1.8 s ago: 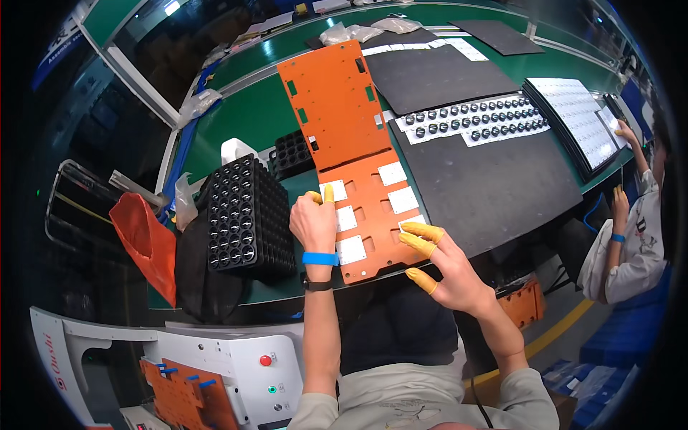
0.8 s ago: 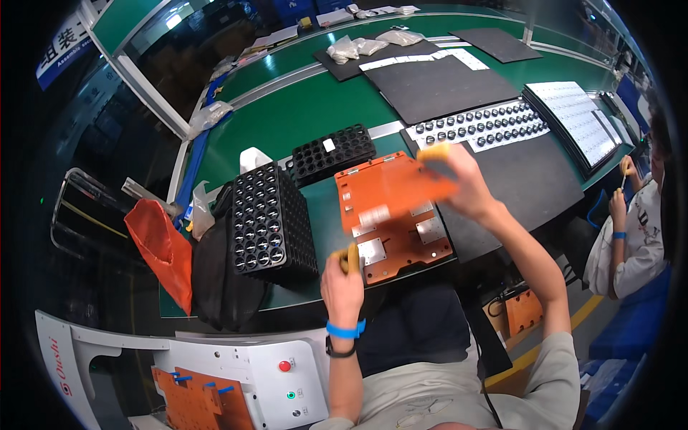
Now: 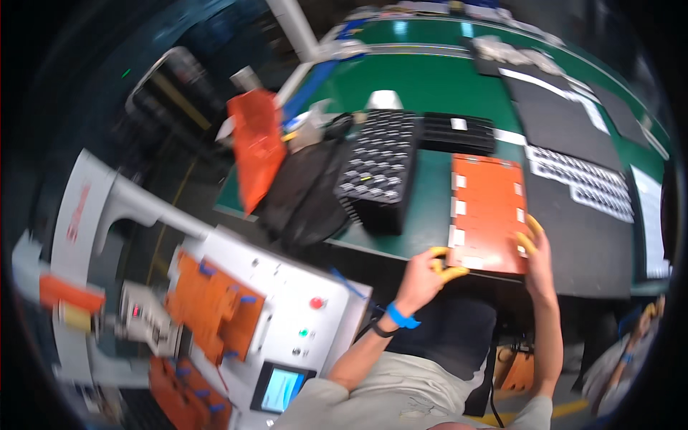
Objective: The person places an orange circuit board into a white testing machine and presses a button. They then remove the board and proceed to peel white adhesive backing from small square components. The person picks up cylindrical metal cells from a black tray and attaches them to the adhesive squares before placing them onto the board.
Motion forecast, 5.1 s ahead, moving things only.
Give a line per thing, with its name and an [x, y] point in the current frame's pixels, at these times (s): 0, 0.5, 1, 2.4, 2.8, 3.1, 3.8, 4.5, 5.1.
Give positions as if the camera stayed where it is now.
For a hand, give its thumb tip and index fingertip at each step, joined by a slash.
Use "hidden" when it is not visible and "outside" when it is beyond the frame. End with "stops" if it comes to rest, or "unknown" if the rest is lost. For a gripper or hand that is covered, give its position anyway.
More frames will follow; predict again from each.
orange hinged fixture board: [488, 213] [517, 239] [366, 269] [193, 301] [192, 303] [187, 296] stops
orange hinged fixture board: [181, 396] [181, 396] [181, 396] [181, 396] [181, 396] [181, 396] [174, 405] [175, 400] [199, 415]
left hand: [463, 272]/[453, 255] [488, 312]/[472, 292] [362, 389]/[341, 357] [222, 347]/[204, 346] [216, 348]/[201, 348] [218, 348]/[206, 350] [195, 424]/[193, 418] [158, 393]/[161, 387] outside
right hand: [519, 233]/[524, 215] [557, 270]/[551, 257] [469, 350]/[469, 285] [303, 332]/[298, 322] [335, 350]/[312, 340] [338, 354]/[317, 344] [319, 319]/[308, 307] [344, 307]/[339, 295] [347, 325]/[348, 314]

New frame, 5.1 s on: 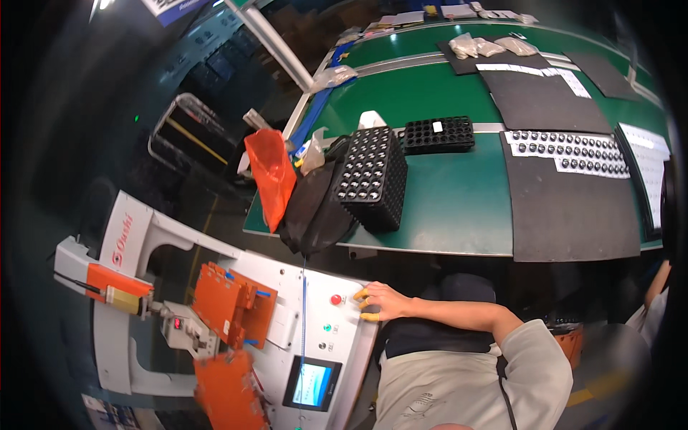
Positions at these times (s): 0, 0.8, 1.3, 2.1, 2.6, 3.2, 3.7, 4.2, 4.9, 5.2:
orange hinged fixture board: [230, 393] [431, 274] [452, 239] [465, 198] [457, 183] [465, 158] stops
white square component with black cylinder: hidden hidden hidden hidden [477, 166] [477, 166] [481, 165] [533, 165] [549, 170] [552, 163]
left hand: outside [375, 309]/[389, 286] [414, 293]/[428, 278] [446, 258]/[430, 240] [442, 255]/[426, 239] [449, 256]/[433, 238] stops
right hand: [364, 317]/[364, 308] [436, 336]/[432, 312] [478, 281]/[474, 255] [472, 254]/[475, 211] [471, 134]/[476, 111] [494, 123]/[502, 117] [500, 173]/[507, 181] [545, 178]/[552, 177] [559, 180]/[560, 170] [560, 172]/[560, 162]

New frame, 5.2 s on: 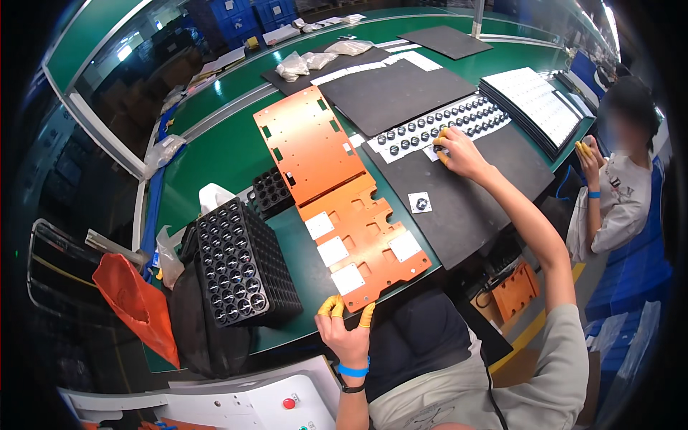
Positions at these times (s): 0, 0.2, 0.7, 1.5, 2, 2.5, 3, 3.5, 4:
white square component with black cylinder: [420, 203] [420, 203] [419, 201] [422, 154] stops
right hand: [440, 153]/[437, 143] [440, 152]/[436, 143] [419, 206]/[431, 196] [429, 156]/[422, 144] [403, 245]/[426, 237] [401, 241]/[421, 244] [407, 245]/[423, 251] [409, 243]/[417, 247] [408, 241]/[413, 248]

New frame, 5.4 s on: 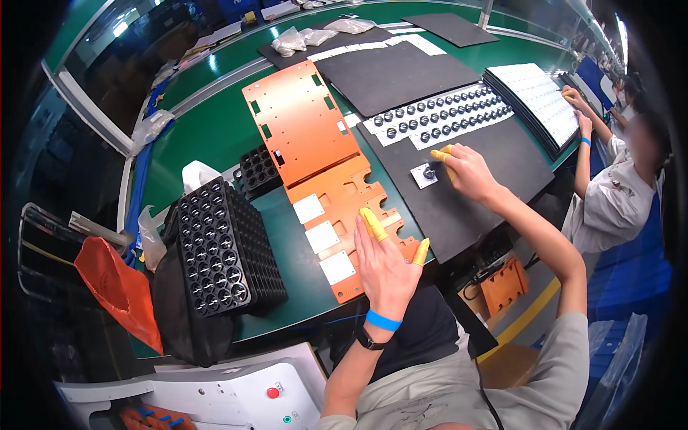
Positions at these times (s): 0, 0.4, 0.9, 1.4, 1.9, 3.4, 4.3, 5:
white square component with black cylinder: [425, 175] [416, 150] [412, 143] stops
white square component with black cylinder: [338, 268] [338, 268] [338, 268] [333, 270] hidden [401, 149] stops
right hand: [447, 168]/[440, 157] [423, 154]/[422, 142] [416, 147]/[416, 135] [347, 257]/[350, 244] [351, 266]/[354, 249] [402, 150]/[407, 140] [313, 241]/[320, 235] [318, 230]/[318, 230]

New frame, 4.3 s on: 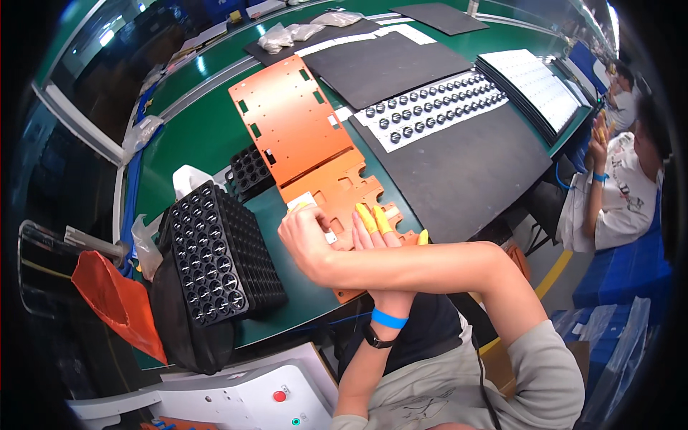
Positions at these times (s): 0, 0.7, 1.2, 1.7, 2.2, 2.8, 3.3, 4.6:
white square component with black cylinder: [328, 235] [328, 235] [402, 189] [458, 153] [509, 141] stops
white square component with black cylinder: [301, 203] [300, 206] [384, 162] [458, 127] [501, 125] [509, 114] [507, 107] [504, 97]
left hand: [420, 235]/[375, 212] [402, 255]/[371, 232] [404, 253]/[376, 228] [410, 238]/[371, 210] [406, 240]/[368, 214] [405, 244]/[365, 219] stops
right hand: [310, 240]/[318, 234] [315, 229]/[315, 229] [323, 224]/[325, 225] [469, 136]/[469, 138] [510, 121]/[513, 124] [508, 113]/[513, 112] [507, 108]/[514, 103] [509, 103]/[508, 96]

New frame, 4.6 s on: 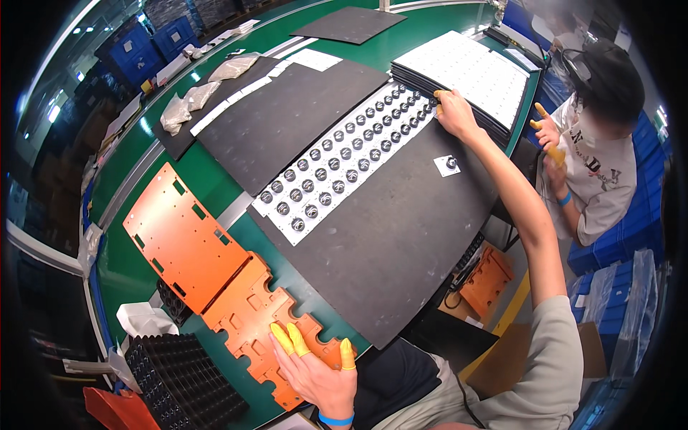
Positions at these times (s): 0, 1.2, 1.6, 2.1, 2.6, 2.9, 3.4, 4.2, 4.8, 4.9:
right hand: [442, 106]/[440, 98] [438, 105]/[435, 99] [439, 102]/[434, 95] [421, 94]/[418, 92] [421, 95]/[417, 92] [416, 89]/[412, 86] [411, 88]/[407, 87] [439, 106]/[436, 101] [432, 110]/[434, 102] [433, 110]/[434, 100]

